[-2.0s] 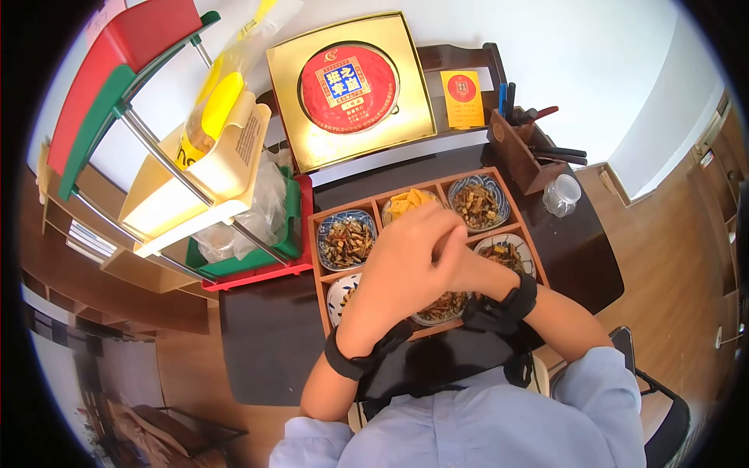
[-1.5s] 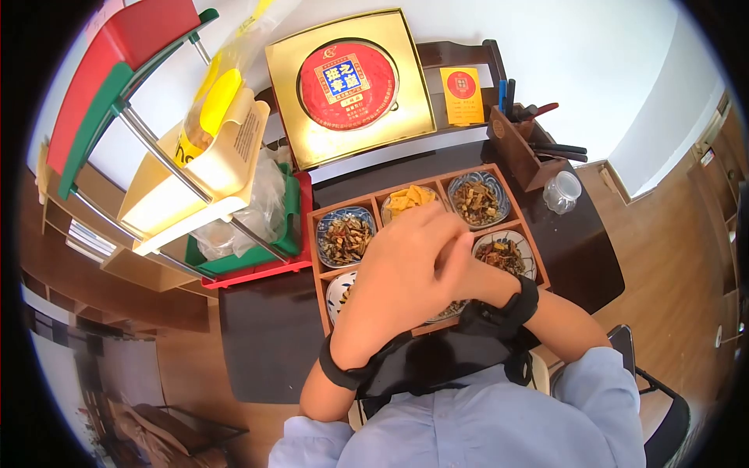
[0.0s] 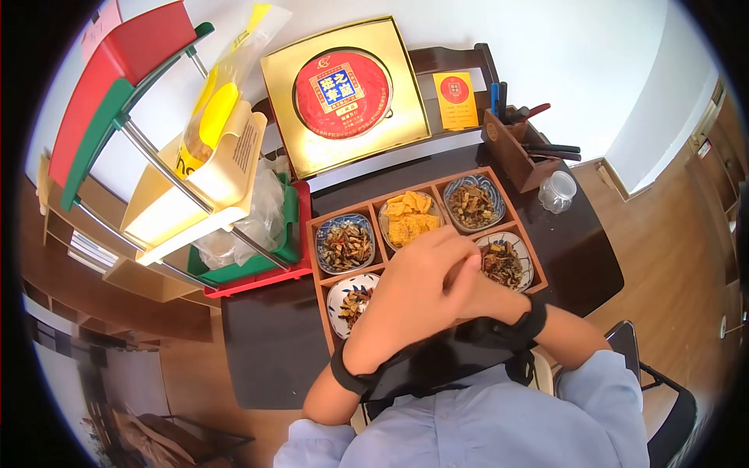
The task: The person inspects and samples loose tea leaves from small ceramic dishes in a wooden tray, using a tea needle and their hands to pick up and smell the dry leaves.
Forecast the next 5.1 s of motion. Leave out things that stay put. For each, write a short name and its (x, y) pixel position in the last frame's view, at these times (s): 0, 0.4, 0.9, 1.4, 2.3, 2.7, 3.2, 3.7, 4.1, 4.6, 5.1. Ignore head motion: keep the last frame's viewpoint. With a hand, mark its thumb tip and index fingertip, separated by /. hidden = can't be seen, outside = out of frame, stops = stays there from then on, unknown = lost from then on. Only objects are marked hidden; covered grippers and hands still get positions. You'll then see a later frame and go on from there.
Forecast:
left hand: (471, 262)/(467, 258) (470, 258)/(467, 256) (468, 252)/(467, 253) (465, 250)/(464, 251) (461, 261)/(461, 261) (446, 259)/(449, 261) (439, 260)/(443, 264) (449, 267)/(446, 265) (451, 269)/(448, 267) (444, 256)/(445, 257) (441, 249)/(444, 251)
right hand: (411, 304)/(396, 277) (411, 296)/(399, 271) (411, 294)/(396, 268) (411, 290)/(396, 266) (403, 304)/(389, 277) (393, 296)/(381, 273) (390, 300)/(376, 278) (387, 304)/(372, 289) (390, 303)/(375, 284) (392, 297)/(377, 275) (394, 286)/(381, 268)

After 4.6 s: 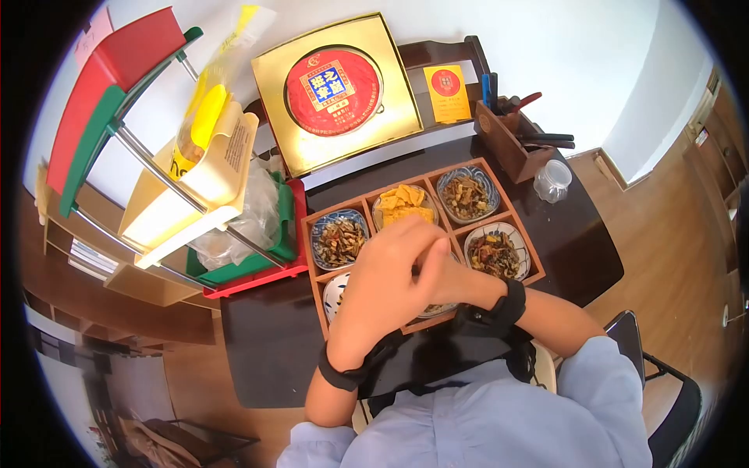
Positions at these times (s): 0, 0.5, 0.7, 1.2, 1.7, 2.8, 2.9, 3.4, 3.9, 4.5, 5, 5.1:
left hand: (435, 247)/(437, 248) (432, 239)/(436, 242) (435, 243)/(440, 245) (434, 240)/(440, 241) (460, 243)/(460, 243) (411, 415)/(415, 434) (420, 404)/(423, 418) (389, 263)/(408, 220) (402, 270)/(412, 219) (414, 279)/(419, 231) (412, 272)/(415, 225) (416, 273)/(417, 222)
right hand: (385, 290)/(370, 269) (387, 279)/(374, 261) (389, 284)/(375, 266) (389, 280)/(375, 264) (402, 288)/(392, 273) (389, 268)/(430, 268) (389, 267)/(432, 267) (383, 276)/(381, 274) (388, 271)/(369, 253) (388, 280)/(381, 277) (385, 266)/(381, 264) (389, 269)/(383, 267)

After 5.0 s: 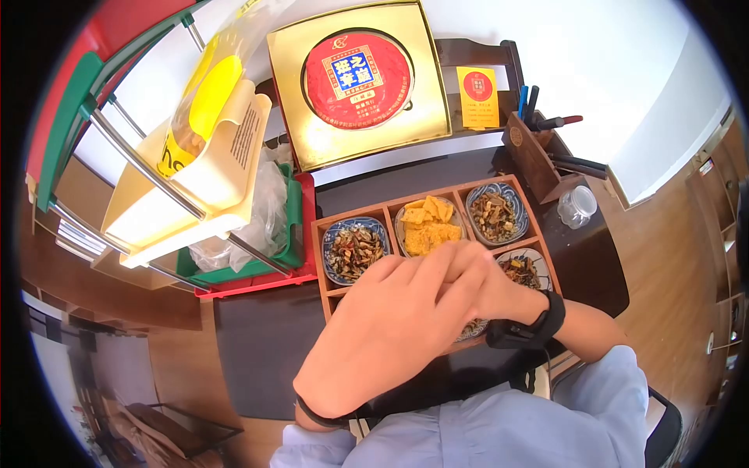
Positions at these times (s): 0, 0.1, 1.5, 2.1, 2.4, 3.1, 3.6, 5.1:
left hand: (460, 316)/(472, 267) (468, 321)/(482, 268) (445, 312)/(483, 259) (437, 306)/(485, 254) (441, 311)/(488, 259) (451, 305)/(487, 262) (447, 307)/(483, 267) (447, 319)/(479, 272)
right hand: (424, 302)/(418, 298) (433, 309)/(425, 305) (431, 313)/(423, 309) (415, 309)/(419, 303) (418, 317)/(422, 312) (423, 314)/(426, 305) (418, 314)/(424, 308) (412, 316)/(403, 308)

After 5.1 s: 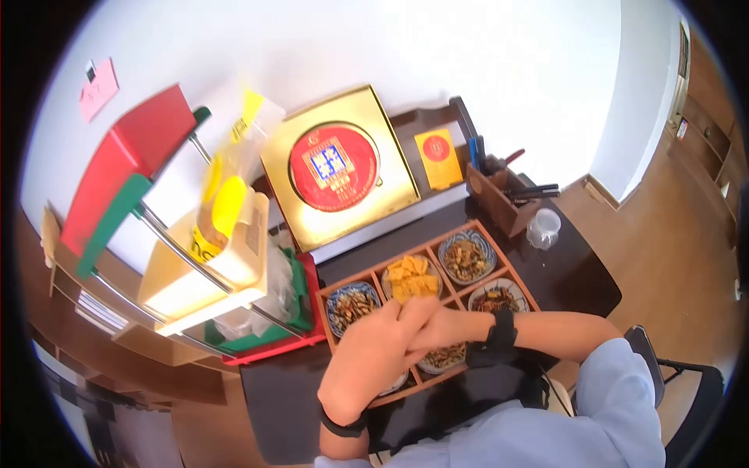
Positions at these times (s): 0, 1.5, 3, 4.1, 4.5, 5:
left hand: (421, 344)/(434, 303) (403, 333)/(439, 293) (410, 333)/(445, 289) (402, 334)/(421, 298) stops
right hand: (395, 347)/(389, 344) (433, 321)/(430, 304) (459, 328)/(452, 320) (464, 331)/(461, 323) stops

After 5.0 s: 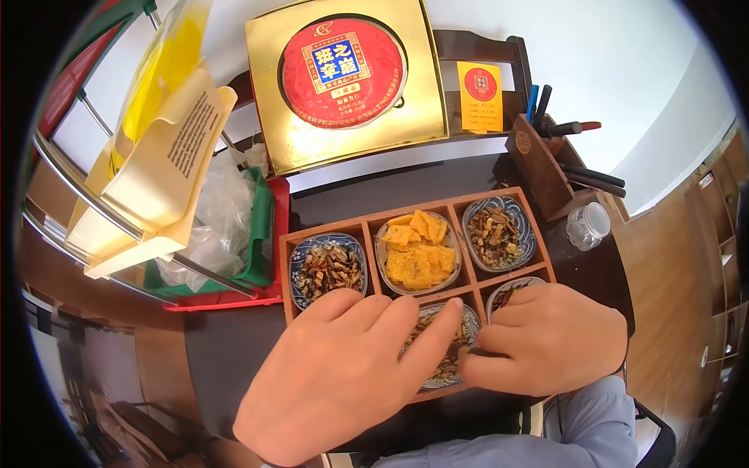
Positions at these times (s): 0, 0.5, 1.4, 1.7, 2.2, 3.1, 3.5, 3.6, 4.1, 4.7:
dark-handled tea brush with brass ferrule: (470, 350) (477, 350) (482, 358) (472, 353) (483, 357) (472, 355) (481, 351) (471, 335) (475, 333) (492, 348)
right hand: (486, 368)/(489, 359) (494, 367)/(502, 361) (493, 373)/(496, 363) (486, 367)/(490, 362) (495, 369)/(499, 361) (484, 368)/(485, 361) (495, 362)/(497, 358) (479, 352)/(482, 346) (497, 350)/(494, 340) (503, 363)/(509, 359)

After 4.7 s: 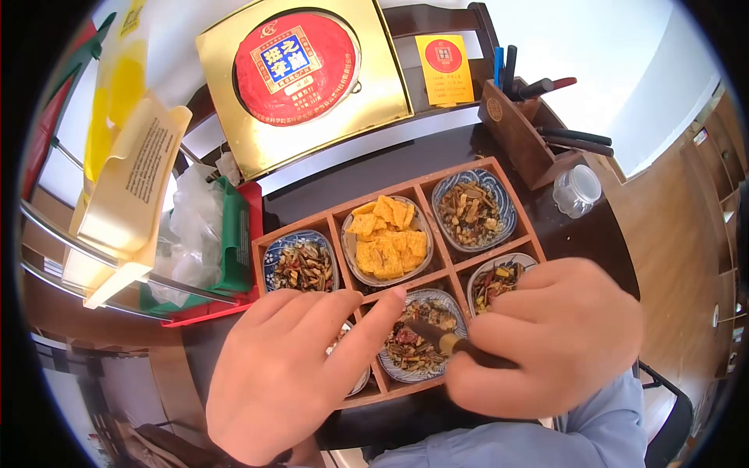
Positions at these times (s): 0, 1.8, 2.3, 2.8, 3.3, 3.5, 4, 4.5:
dark-handled tea brush with brass ferrule: (454, 344) hidden (437, 331) (438, 360) (439, 350) (431, 364) (431, 351) (413, 347)

